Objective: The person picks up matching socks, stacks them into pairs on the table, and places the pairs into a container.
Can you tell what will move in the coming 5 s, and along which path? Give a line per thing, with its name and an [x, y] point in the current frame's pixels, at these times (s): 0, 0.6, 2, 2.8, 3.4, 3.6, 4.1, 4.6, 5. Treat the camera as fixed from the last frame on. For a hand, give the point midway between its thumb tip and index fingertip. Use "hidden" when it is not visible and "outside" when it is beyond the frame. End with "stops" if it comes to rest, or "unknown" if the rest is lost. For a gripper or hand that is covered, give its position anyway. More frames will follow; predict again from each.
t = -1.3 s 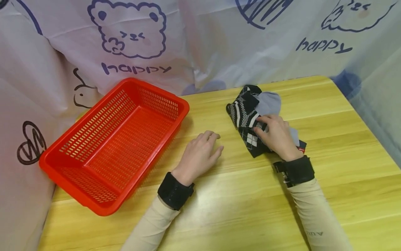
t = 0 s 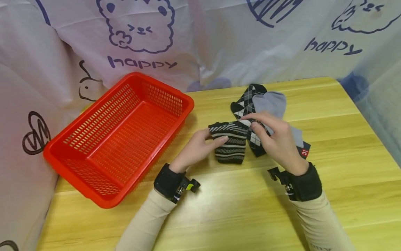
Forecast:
red plastic basket: [122, 138] [122, 138] [122, 138] [122, 138] [122, 138] [122, 138] [129, 136] [151, 127] [174, 112]
black and white striped sock: [231, 137] [227, 140] [244, 141] [235, 146] [232, 137] [244, 137] [242, 136] [245, 137] [248, 136]
left hand: [224, 138] [220, 125] [223, 146] [209, 156] [197, 140] [190, 131] [181, 126] [199, 130] [207, 132]
right hand: [244, 121] [244, 122] [246, 131] [242, 130] [245, 129] [248, 129] [252, 126] [255, 127] [256, 129]

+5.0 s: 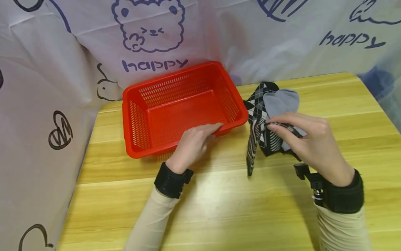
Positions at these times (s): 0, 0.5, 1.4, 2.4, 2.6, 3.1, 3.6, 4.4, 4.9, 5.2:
red plastic basket: [183, 110] [200, 100] [204, 100] stops
black and white striped sock: [256, 133] [253, 135] [250, 135] [230, 161] [227, 165] [224, 163] stops
left hand: [216, 130] [228, 126] [255, 135] [211, 158] [206, 161] [204, 156] [211, 154] [205, 166] [203, 164] [203, 164]
right hand: [264, 126] [264, 127] [254, 131] [243, 152] [239, 156] [239, 152] [235, 147] [236, 164] [242, 153] [259, 140]

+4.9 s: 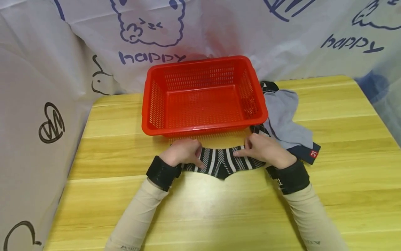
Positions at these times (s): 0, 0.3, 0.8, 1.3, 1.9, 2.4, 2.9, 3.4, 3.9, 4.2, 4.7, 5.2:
black and gray argyle sock: [261, 129] [261, 129] [261, 129] [261, 129] [264, 128] [268, 117] [281, 108] [274, 128] [230, 178] [229, 173] [231, 163] [230, 167]
light gray sock: [284, 119] [284, 119] [282, 110] [283, 109] [283, 119] stops
left hand: [199, 163] [199, 163] [199, 162] [199, 162] [199, 162] [199, 162] [199, 162] [215, 155] [233, 164] [225, 168] [214, 159] [222, 140]
right hand: [239, 153] [257, 140] [272, 128] [283, 120] [268, 129] [271, 110] [294, 98] [298, 109] [247, 153] [249, 148] [253, 149] [233, 141]

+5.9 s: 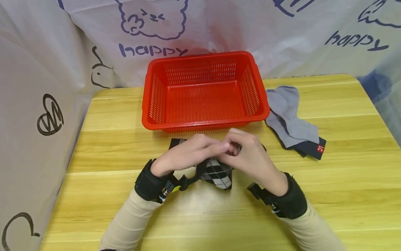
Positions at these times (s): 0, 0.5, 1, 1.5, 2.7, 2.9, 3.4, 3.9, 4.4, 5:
black and gray argyle sock: [217, 173] [213, 168] [214, 161] [226, 170] [223, 157] [223, 157] [222, 156] [223, 156] [223, 159] [223, 160]
left hand: [226, 155] [218, 155] [202, 145] [208, 159] [198, 150] [196, 149] [193, 146] [201, 144] [198, 145] [207, 155]
right hand: [218, 152] [210, 149] [227, 158] [217, 160] [244, 149] [244, 148] [245, 144] [251, 140] stops

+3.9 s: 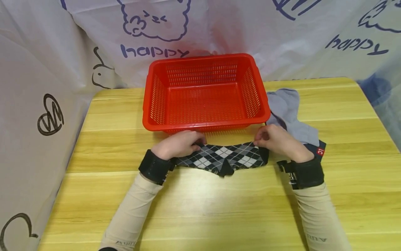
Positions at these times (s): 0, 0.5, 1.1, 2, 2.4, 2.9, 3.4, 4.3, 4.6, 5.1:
black and gray argyle sock: [223, 158] [223, 161] [224, 162] [229, 161] [228, 162] [222, 163] [221, 164] [217, 164] stops
left hand: [201, 146] [199, 147] [207, 156] [210, 168] [207, 170] [206, 152] [204, 151] [202, 167] stops
right hand: [251, 142] [252, 143] [253, 141] [256, 143] [253, 144] [245, 143] [232, 151] [224, 163] [223, 173] [220, 177]

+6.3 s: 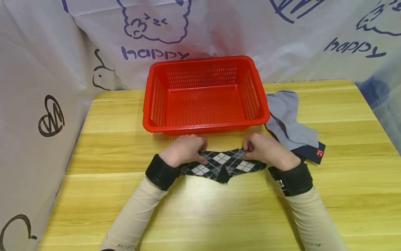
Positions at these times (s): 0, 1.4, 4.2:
black and gray argyle sock: [222, 164] [215, 167] [210, 111]
right hand: [241, 153] [230, 162] [269, 99]

